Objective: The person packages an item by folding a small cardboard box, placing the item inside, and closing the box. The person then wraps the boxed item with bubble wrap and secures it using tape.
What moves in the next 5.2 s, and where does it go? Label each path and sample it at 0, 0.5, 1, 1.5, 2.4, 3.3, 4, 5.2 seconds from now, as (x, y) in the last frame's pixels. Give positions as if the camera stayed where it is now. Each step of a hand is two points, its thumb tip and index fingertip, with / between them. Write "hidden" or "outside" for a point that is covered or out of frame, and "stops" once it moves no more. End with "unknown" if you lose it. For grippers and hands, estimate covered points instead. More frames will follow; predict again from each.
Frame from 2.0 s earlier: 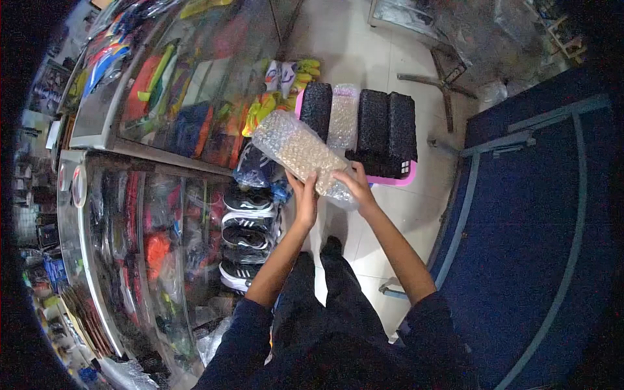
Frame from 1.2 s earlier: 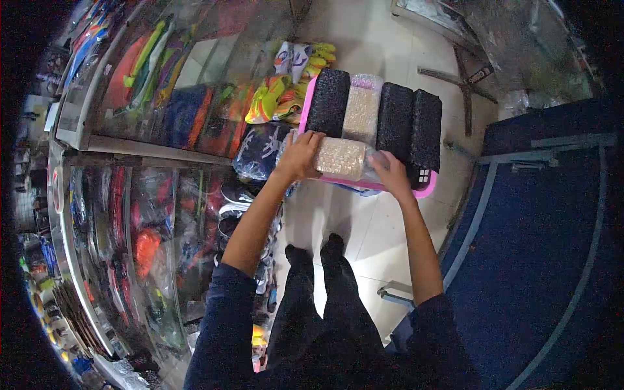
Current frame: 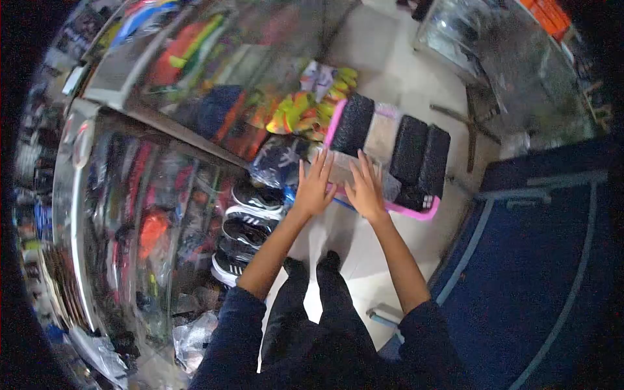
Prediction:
packet of blue socks with white stripes: hidden (146, 22) (146, 22) (111, 29) (63, 199) (76, 200) (84, 205) (77, 208)
left hand: (336, 183)/(330, 153) (147, 203)/(115, 169) (112, 76)/(95, 58) (56, 83)/(72, 71) (44, 227)/(44, 214) (48, 213)/(46, 203) (47, 205)/(51, 198) (43, 209)/(50, 204)
right hand: (346, 183)/(352, 160) (169, 188)/(156, 161) (123, 41)/(120, 26) (103, 9)/(104, 8) (42, 199)/(40, 184) (41, 176)/(43, 174) (47, 177)/(48, 174) (42, 188)/(45, 183)

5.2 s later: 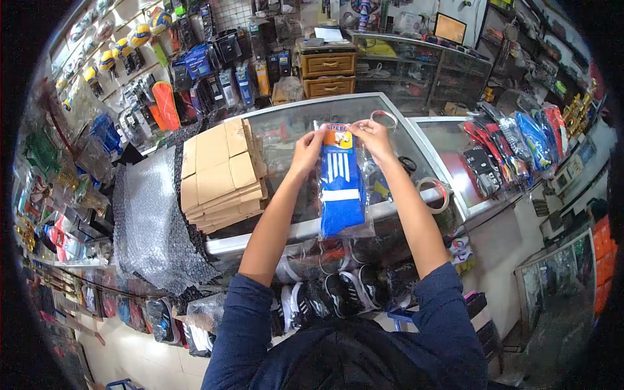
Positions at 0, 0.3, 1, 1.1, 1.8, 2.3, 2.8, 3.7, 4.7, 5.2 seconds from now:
packet of blue socks with white stripes: (341, 180) (337, 180) (354, 159) (349, 163) (302, 129) (294, 144) stops
roll of clear tape: (432, 195) (432, 195) (432, 195) (432, 195) (432, 195) (432, 195) (436, 196) (422, 192) (357, 195) (356, 193)
left hand: (324, 129)/(329, 137) (310, 130)/(318, 140) (325, 152)/(321, 148) (339, 162)/(340, 156) (303, 162)/(282, 145) (317, 181)/(307, 162) (450, 208)/(445, 181) (440, 199)/(438, 158) (365, 204)/(363, 160) (368, 194)/(359, 153)
right hand: (349, 124)/(350, 124) (359, 130)/(359, 125) (369, 164)/(359, 151) (366, 166)/(356, 153) (329, 150)/(322, 129) (325, 174)/(318, 164) (458, 189)/(462, 181) (459, 188)/(461, 183) (369, 158)/(371, 145) (408, 168)/(411, 159)

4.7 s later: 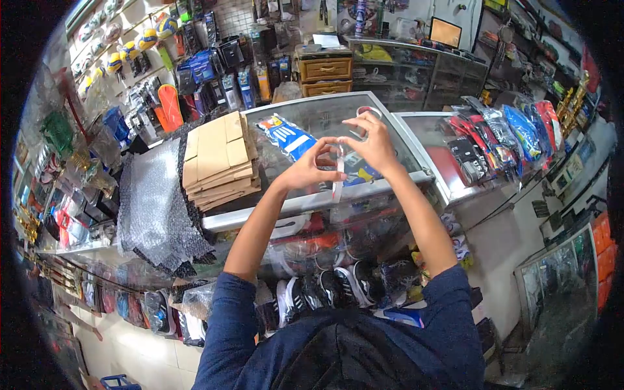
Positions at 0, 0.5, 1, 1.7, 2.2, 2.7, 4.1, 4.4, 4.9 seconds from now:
roll of clear tape: (338, 175) (337, 173) (335, 174) (335, 176) (334, 176) (326, 183) (338, 176) stops
black-handled scissors: (379, 145) (378, 144) (378, 149) (374, 150) hidden hidden (368, 169) (374, 161) (380, 155)
left hand: (342, 178)/(341, 141) (343, 169)/(337, 136) (338, 167)/(335, 137) (339, 171)/(334, 137) (340, 175)/(335, 137) (328, 171)/(319, 132) (342, 166)/(342, 140) stops
right hand: (344, 138)/(346, 127) (389, 154)/(392, 146) (390, 158)/(390, 150) (385, 159)/(390, 154) (339, 141)/(341, 133) (319, 168)/(322, 137) (378, 169)/(379, 164) (381, 167)/(385, 156) (390, 163)/(390, 159)

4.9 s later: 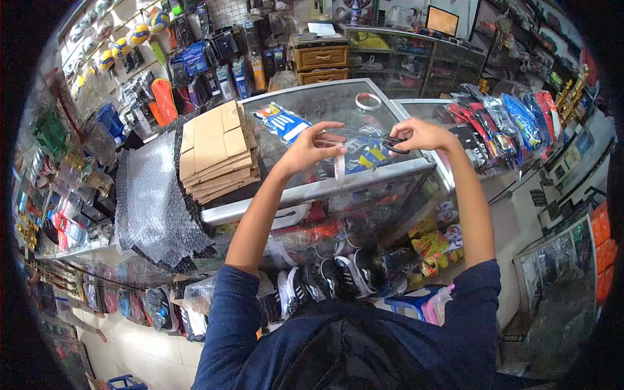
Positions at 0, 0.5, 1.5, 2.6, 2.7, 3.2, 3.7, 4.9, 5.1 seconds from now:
black-handled scissors: (382, 141) (384, 141) hidden hidden hidden (379, 153) (395, 141) hidden hidden
left hand: (343, 152)/(342, 128) (344, 153)/(343, 128) (339, 154)/(330, 119) (347, 158)/(346, 131) (347, 157)/(348, 131) (348, 147)/(349, 125) (347, 146)/(349, 126) (353, 152)/(350, 125) (357, 155)/(354, 125)
right hand: (393, 150)/(392, 145) (393, 147)/(394, 146) (342, 138)/(344, 114) (347, 126)/(357, 110) (353, 122)/(362, 107) (388, 158)/(391, 152) (405, 153)/(403, 143) (358, 135)/(359, 130) (355, 141)/(359, 127)

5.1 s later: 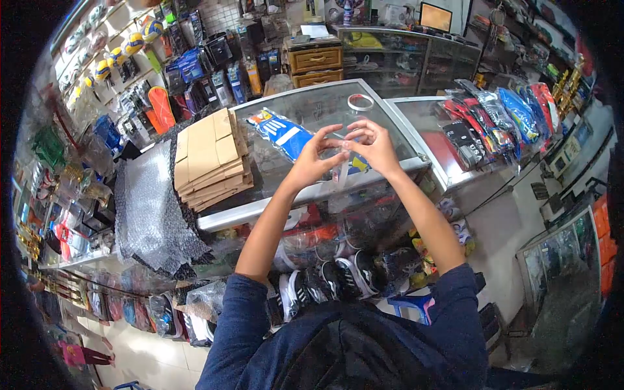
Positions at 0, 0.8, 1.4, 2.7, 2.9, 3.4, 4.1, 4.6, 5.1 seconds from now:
packet of blue socks with white stripes: (282, 134) (282, 134) (282, 134) (276, 131) (262, 128) stops
roll of clear tape: (341, 169) (413, 164) (405, 162) stops
small brown cardboard box: (207, 146) (207, 146) (207, 146) (207, 146) (207, 146) (205, 153) (309, 131) (332, 126) (345, 135)
left hand: (347, 158)/(343, 127) (420, 171)/(412, 138) (413, 153)/(412, 140) (299, 162)/(294, 146) (274, 155)/(271, 147) (232, 179)/(215, 152) (281, 132)/(282, 124) (316, 127)/(289, 99) (339, 142)/(298, 97)
right hand: (345, 144)/(349, 130) (426, 146)/(438, 138) (416, 139)/(423, 126) (309, 159)/(302, 144) (285, 161)/(281, 150) (243, 155)/(240, 147) (324, 130)/(346, 104) (346, 146)/(354, 124) (362, 133)/(361, 117)

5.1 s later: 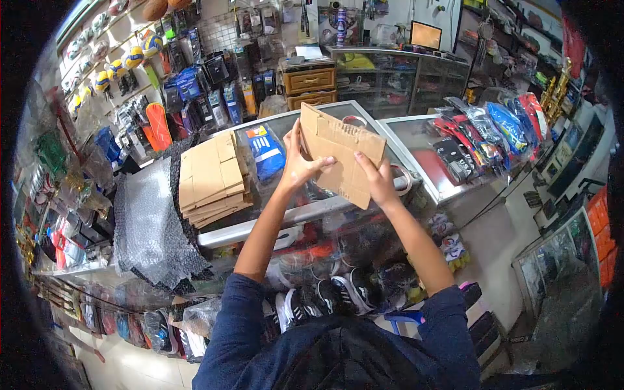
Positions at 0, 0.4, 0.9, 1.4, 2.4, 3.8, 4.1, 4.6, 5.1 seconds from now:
small brown cardboard box: (340, 155) (340, 162) (324, 158) (294, 168) (299, 172) (325, 178) (341, 180) (333, 179) (336, 178)
left hand: (335, 162)/(296, 120) (331, 160)/(310, 125) (302, 134)/(275, 121) (269, 145)/(264, 123) (265, 162)/(256, 139) (318, 168)/(312, 150) (340, 185)/(334, 160) (341, 189)/(314, 157) (320, 186)/(320, 179)
right hand: (357, 153)/(356, 138) (357, 151)/(362, 134) (349, 150)/(353, 139) (302, 172)/(313, 160) (303, 191)/(302, 191) (344, 160)/(336, 152) (360, 178)/(358, 148) (358, 196)/(363, 154) (368, 176)/(372, 148)

